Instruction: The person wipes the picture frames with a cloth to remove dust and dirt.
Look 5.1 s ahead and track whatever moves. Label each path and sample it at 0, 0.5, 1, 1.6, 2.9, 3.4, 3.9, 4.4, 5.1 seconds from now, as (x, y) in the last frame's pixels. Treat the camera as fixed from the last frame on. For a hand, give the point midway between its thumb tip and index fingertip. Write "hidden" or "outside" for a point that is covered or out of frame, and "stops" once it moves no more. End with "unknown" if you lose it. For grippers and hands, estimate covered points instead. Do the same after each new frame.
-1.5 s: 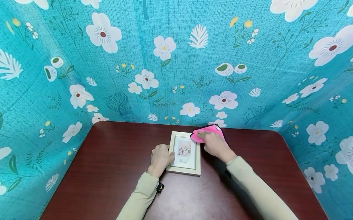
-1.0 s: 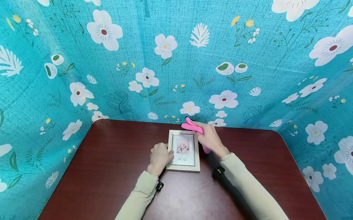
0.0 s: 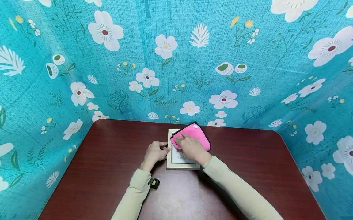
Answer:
pink cloth with black trim: (192, 136) (197, 138) (203, 139) (210, 139) (192, 138) (196, 138) (201, 139) (206, 140) (190, 140)
right hand: (180, 145) (186, 144) (193, 144) (203, 142) (182, 145) (185, 146) (192, 144) (198, 144) (182, 142)

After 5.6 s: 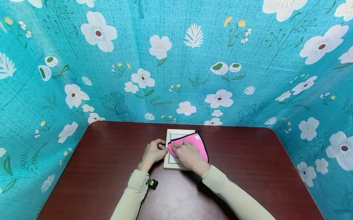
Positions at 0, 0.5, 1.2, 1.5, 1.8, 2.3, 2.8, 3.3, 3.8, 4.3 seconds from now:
pink cloth with black trim: (190, 147) (193, 148) (203, 150) (204, 147) (194, 141) (190, 149) (191, 149) (197, 150) (201, 150) (195, 144)
right hand: (178, 152) (182, 153) (193, 153) (197, 148) (193, 137) (177, 153) (179, 154) (184, 152) (188, 151) (194, 144)

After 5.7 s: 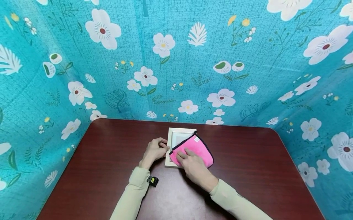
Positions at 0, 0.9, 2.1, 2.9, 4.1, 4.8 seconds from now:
pink cloth with black trim: (192, 152) (205, 152) (191, 153) (197, 154) (207, 156) (208, 154)
right hand: (184, 160) (197, 159) (179, 161) (184, 161) (196, 162) (205, 157)

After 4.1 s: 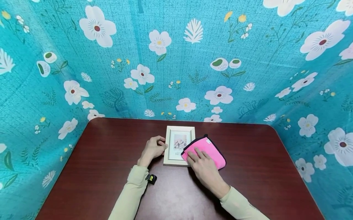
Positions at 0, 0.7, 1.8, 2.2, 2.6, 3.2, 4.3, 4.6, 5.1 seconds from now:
pink cloth with black trim: (205, 153) (206, 152) (193, 159) (202, 162) (211, 165) (194, 149) (195, 160) (200, 161) (207, 162)
right hand: (195, 160) (203, 155) (179, 168) (190, 168) (199, 169) (195, 149) (183, 167) (189, 167) (197, 166)

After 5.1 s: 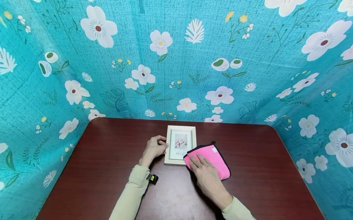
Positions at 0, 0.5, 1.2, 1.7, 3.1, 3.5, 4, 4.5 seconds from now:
pink cloth with black trim: (208, 162) (197, 164) (193, 165) (204, 165) (185, 166) (188, 165) (200, 165) (211, 168)
right hand: (197, 167) (188, 166) (180, 174) (191, 173) (172, 169) (176, 170) (187, 170) (200, 170)

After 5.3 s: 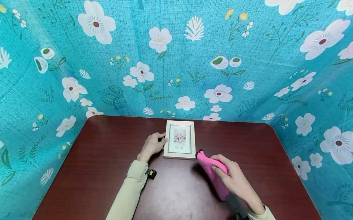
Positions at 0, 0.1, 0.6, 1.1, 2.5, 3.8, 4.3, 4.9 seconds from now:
pink cloth with black trim: (213, 173) (205, 177) (173, 179) (180, 184) (180, 185) (139, 118) (161, 120) (162, 121)
left hand: (169, 135) (169, 135) (169, 136) (166, 143) (175, 185) (142, 122) (166, 125) (168, 125)
right hand: (213, 165) (209, 164) (187, 168) (196, 179) (196, 137) stops

